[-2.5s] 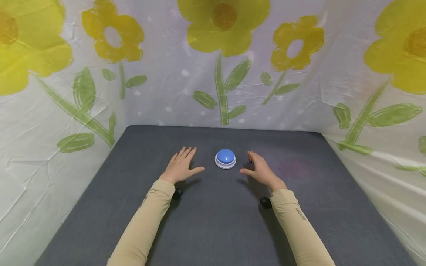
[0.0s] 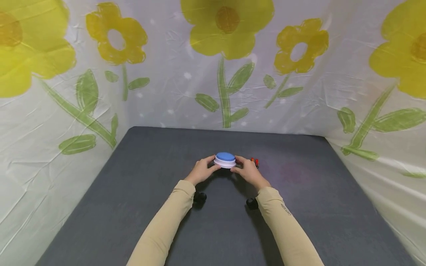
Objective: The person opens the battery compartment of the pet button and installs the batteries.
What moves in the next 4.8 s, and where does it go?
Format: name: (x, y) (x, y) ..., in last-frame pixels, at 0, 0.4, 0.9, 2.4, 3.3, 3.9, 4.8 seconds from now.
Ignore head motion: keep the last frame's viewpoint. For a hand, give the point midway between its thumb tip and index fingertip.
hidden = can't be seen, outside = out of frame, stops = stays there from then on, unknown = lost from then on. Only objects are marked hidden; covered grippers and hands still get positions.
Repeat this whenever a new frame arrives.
blue and white pet button: (225, 160) (224, 158) (224, 158) (227, 166) (226, 171) stops
left hand: (214, 160) (213, 157) (215, 160) (219, 167) (220, 172) stops
right hand: (229, 162) (228, 160) (229, 157) (226, 166) (226, 172) (225, 173) (224, 176)

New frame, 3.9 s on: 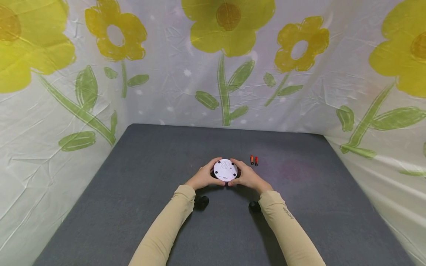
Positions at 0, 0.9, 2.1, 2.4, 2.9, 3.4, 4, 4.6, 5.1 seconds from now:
white battery cover: (225, 174) (224, 174) (223, 174) (223, 173) (224, 172) (224, 171) (224, 172) (228, 174) (259, 165)
right hand: (225, 171) (224, 174) (222, 176) (224, 176) (224, 174) (222, 172) (222, 175) (225, 175) (254, 166)

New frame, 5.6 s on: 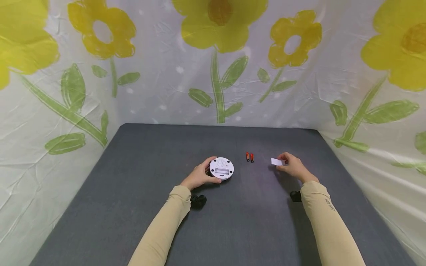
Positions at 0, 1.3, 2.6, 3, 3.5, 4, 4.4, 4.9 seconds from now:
red and black battery: (252, 157) (252, 157) (252, 157) (253, 157) (254, 157) (255, 154) (250, 149) (233, 162)
right hand: (273, 163) (272, 159) (247, 160) (247, 160) (248, 159) (252, 155) (248, 149) (231, 161)

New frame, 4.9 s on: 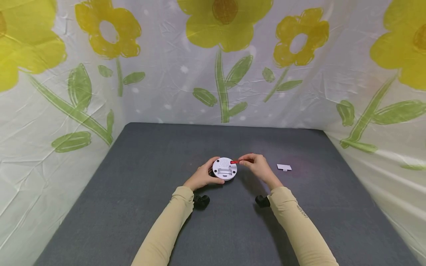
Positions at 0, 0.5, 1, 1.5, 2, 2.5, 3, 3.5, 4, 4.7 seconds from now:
red and black battery: (236, 162) (228, 169) (224, 170) stops
right hand: (235, 161) (227, 167) (225, 169) (227, 165) (227, 165) (227, 166) (227, 169) (227, 168) (227, 166) (245, 154)

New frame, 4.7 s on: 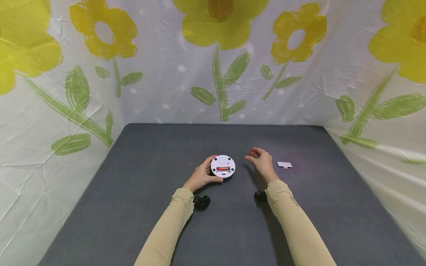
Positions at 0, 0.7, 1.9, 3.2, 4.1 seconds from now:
red and black battery: (252, 154) (252, 155) (252, 154) (236, 157) (233, 158)
right hand: (245, 152) (246, 156) (249, 156) (232, 159) (224, 159)

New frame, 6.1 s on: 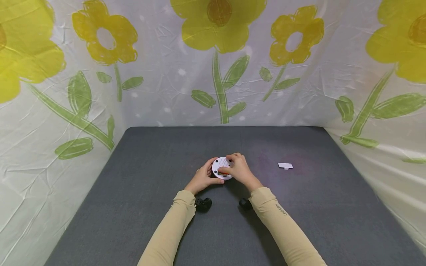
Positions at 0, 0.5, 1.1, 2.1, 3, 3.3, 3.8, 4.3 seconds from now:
right hand: (218, 163) (218, 164) (219, 165) (220, 164) (222, 163) (224, 163) (244, 160) (260, 160)

